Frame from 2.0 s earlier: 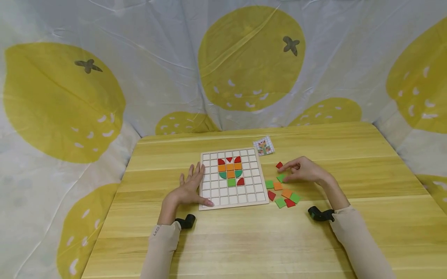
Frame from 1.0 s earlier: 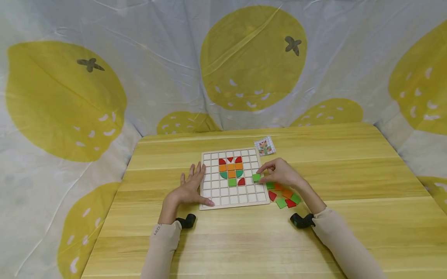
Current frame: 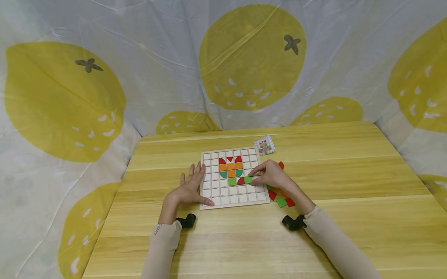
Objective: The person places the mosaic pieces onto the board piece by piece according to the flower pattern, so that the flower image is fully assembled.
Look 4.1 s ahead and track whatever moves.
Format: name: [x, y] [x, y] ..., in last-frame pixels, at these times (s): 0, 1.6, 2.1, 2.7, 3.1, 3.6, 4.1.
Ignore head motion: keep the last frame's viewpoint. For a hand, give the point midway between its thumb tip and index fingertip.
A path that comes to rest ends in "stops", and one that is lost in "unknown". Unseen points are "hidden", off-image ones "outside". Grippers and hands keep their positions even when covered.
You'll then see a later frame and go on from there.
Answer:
red quarter-circle tile: [281, 165] [281, 165] [282, 168] [278, 168] [255, 185] [252, 188] [249, 187]
right hand: [245, 181] [278, 166] [279, 170] [273, 171] [251, 186] [247, 190] [245, 189]

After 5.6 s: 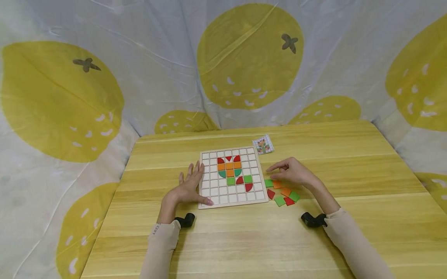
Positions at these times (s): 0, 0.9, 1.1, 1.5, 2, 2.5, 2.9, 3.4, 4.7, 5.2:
orange square tile: [278, 185] [276, 176] [275, 176] [271, 173] [242, 187] stops
green square tile: [269, 183] [269, 183] [269, 183] [269, 183] hidden hidden hidden hidden [268, 182] [251, 181]
right hand: [265, 176] [275, 178] [275, 178] [269, 176] [241, 188] [238, 190] [238, 190] [243, 180] [267, 184] [249, 184]

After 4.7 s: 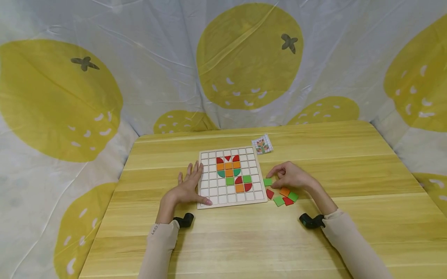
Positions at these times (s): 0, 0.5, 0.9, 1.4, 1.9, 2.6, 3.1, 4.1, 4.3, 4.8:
green square tile: [267, 182] [250, 181] [232, 188] stops
green square tile: [293, 196] [293, 196] [293, 196] [293, 196] [293, 196] [293, 196] [292, 197] [287, 186] stops
right hand: [266, 184] [248, 184] [229, 191] [228, 191] [227, 191] [271, 181] [288, 196] [284, 189] stops

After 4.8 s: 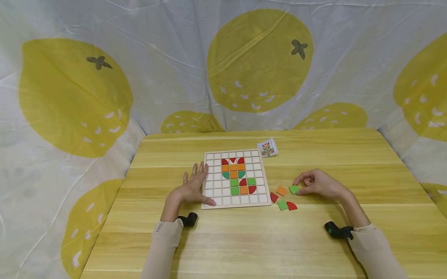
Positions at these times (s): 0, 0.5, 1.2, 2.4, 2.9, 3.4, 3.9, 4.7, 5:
green square tile: [294, 189] [294, 189] [247, 193] [236, 198] stops
green square tile: [282, 205] [282, 205] [282, 205] [282, 205] [282, 205] [282, 205] [282, 205] [280, 191] [281, 191]
right hand: [292, 190] [292, 192] [244, 196] [233, 199] [233, 198] [264, 181] [277, 201] [279, 188] [282, 193]

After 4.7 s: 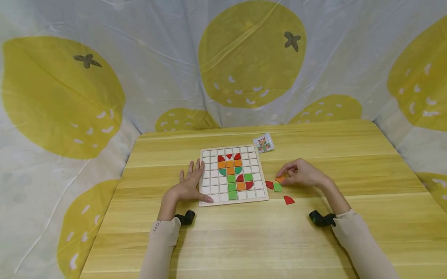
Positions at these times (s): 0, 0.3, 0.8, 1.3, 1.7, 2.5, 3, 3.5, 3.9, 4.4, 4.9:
red quarter-circle tile: [288, 200] [288, 200] [286, 193] [285, 186] [284, 180] [285, 178] [262, 174] [227, 179] [225, 180] stops
right hand: [276, 183] [279, 188] [280, 190] [280, 184] [281, 184] [281, 180] [258, 176] [223, 181] [220, 180] stops

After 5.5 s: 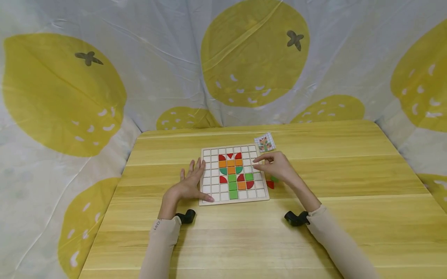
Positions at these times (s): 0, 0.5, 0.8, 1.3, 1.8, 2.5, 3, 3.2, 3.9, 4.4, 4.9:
green square tile: [275, 178] [275, 178] [275, 177] [274, 173] [238, 176] [217, 180] stops
right hand: [249, 166] [273, 177] [273, 180] [273, 176] [236, 177] [213, 181] [211, 181] [210, 181] [253, 165] [269, 177] [270, 183]

